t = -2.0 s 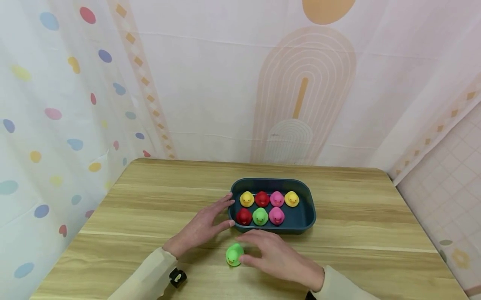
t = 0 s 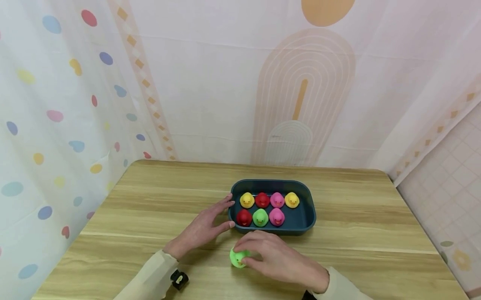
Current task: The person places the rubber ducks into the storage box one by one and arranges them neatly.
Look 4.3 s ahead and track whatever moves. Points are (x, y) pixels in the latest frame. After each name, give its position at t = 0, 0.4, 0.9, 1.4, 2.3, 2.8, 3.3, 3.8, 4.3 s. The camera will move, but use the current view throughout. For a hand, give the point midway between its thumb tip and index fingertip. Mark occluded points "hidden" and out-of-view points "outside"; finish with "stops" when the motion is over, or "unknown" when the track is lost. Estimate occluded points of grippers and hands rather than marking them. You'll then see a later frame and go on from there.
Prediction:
green rubber duck: (239, 257) (245, 248) (251, 242) (263, 233) (287, 218) (293, 215) stops
right hand: (227, 256) (233, 247) (241, 241) (253, 233) (276, 216) (281, 211) (280, 213) stops

